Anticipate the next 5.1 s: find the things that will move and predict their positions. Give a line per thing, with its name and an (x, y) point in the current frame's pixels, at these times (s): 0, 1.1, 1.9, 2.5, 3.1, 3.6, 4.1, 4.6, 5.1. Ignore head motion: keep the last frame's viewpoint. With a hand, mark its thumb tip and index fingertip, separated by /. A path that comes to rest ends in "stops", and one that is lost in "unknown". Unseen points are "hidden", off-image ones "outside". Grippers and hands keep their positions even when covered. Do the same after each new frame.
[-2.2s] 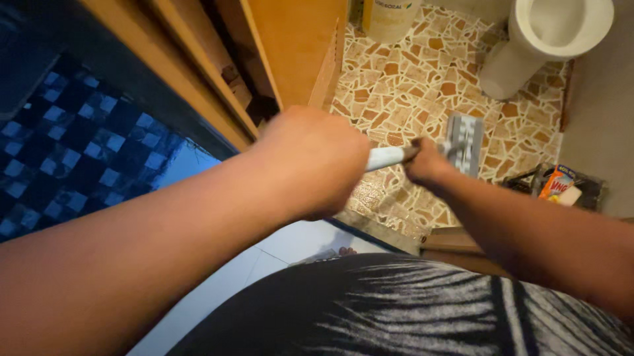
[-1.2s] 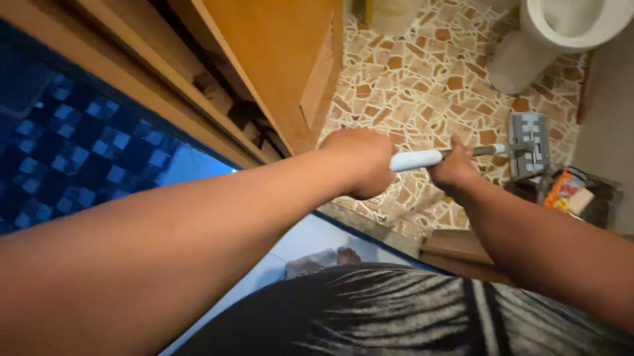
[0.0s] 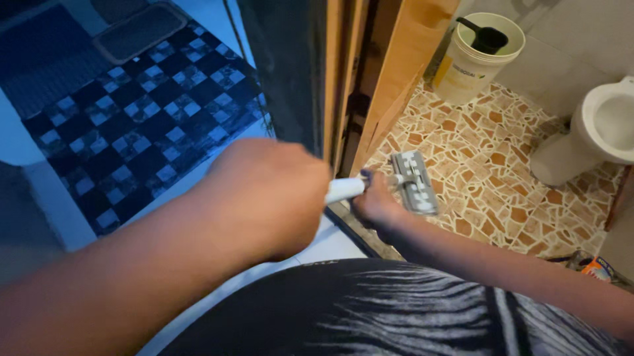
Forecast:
flat mop with pale blue handle: (374, 184) (409, 152) (280, 257) (305, 252) (309, 262) (358, 254) (339, 267) (383, 263) (428, 258)
left hand: (294, 216)/(291, 211) (369, 180)/(356, 178) (143, 324)/(159, 297) (173, 321)/(210, 288) (187, 308)/(209, 282) (253, 293)/(267, 282) (232, 317)/(245, 303) (300, 295)/(301, 281) (347, 291)/(348, 269)
right hand: (355, 200)/(363, 174) (385, 169)/(391, 148) (270, 269)/(287, 245) (297, 248)/(312, 228) (305, 267)/(319, 252) (345, 255)/(354, 240) (329, 265)/(339, 249) (373, 263)/(379, 245) (413, 262)/(424, 243)

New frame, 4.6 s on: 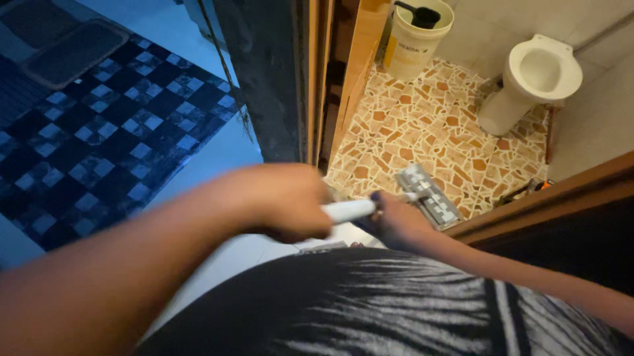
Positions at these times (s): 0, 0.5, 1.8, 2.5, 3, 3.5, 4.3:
flat mop with pale blue handle: (383, 204) (419, 194) (362, 138) (371, 91) (423, 79) (471, 104) (477, 106)
left hand: (321, 232)/(316, 227) (361, 225)/(356, 208) (306, 159)/(296, 160) (355, 100)/(346, 101) (405, 80)/(382, 88) (466, 107)/(442, 130) (454, 84)/(439, 75)
right hand: (371, 216)/(373, 200) (405, 211)/(410, 192) (346, 154)/(349, 141) (352, 116)/(354, 97) (402, 100)/(404, 86) (452, 111)/(439, 114) (480, 135)/(472, 143)

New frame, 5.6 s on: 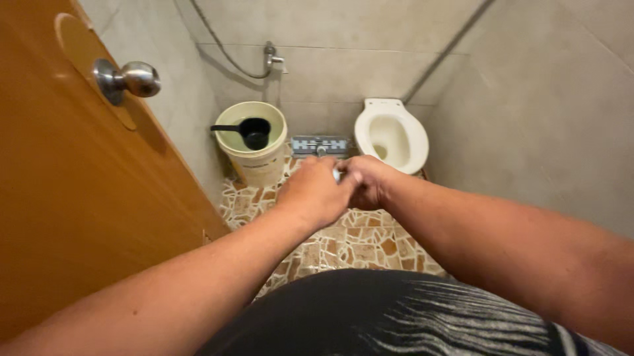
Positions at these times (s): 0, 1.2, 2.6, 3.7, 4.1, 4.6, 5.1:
flat mop with pale blue handle: (331, 166) (306, 132) (257, 75) (242, 71) (223, 130) (216, 246) (180, 258)
orange wooden door with metal knob: (79, 188) (79, 188) (96, 229) (66, 266) outside outside outside
left hand: (362, 179)/(339, 165) (268, 160)/(260, 157) (180, 122)/(164, 108) (230, 212)/(213, 212) (232, 339)/(232, 335) (53, 282)/(86, 284) (217, 240)/(213, 249)
right hand: (328, 172)/(315, 169) (286, 156)/(289, 144) (243, 84)/(261, 94) (236, 84)/(248, 82) (224, 140)/(228, 132) (210, 267)/(208, 250) (197, 270)/(177, 263)

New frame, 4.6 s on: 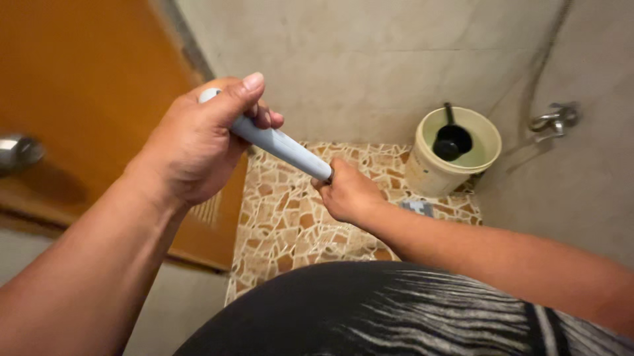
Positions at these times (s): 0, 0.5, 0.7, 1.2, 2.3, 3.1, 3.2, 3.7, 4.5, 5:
flat mop with pale blue handle: (326, 176) (311, 154) (333, 174) (352, 171) (258, 131) (325, 141) (342, 145) (292, 154) (413, 190) (357, 191)
left hand: (253, 77)/(260, 97) (314, 168)/(309, 169) (340, 202)/(337, 195) (378, 187)/(345, 191) (266, 131)/(257, 146) (263, 97)/(265, 113) (301, 116)/(299, 129) (222, 119)/(219, 128) (402, 138)/(384, 143) (328, 145)/(309, 168)
right hand: (315, 181)/(329, 175) (314, 175)/(316, 158) (318, 169)/(328, 146) (316, 165)/(316, 151) (260, 140)/(261, 127) (317, 152)/(333, 140) (332, 155)/(344, 140) (277, 167)/(295, 152) (395, 191)/(415, 192) (339, 195)/(360, 186)

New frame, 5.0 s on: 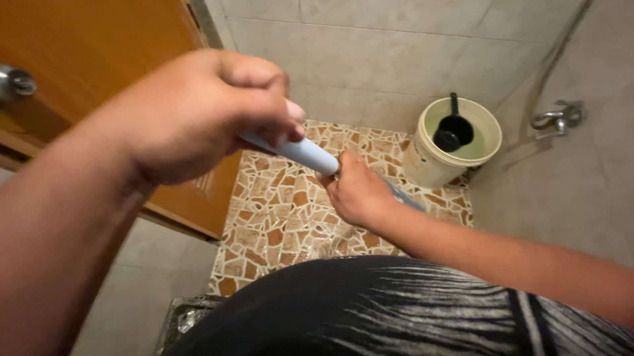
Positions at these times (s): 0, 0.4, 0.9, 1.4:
flat mop with pale blue handle: (335, 169) (295, 170) (183, 154) (67, 132)
left hand: (293, 111)/(274, 137) (297, 203)/(277, 215) (132, 171)/(123, 183) outside
right hand: (321, 176)/(343, 168) (283, 201)/(282, 179) (184, 175)/(178, 164) (109, 131)/(145, 124)

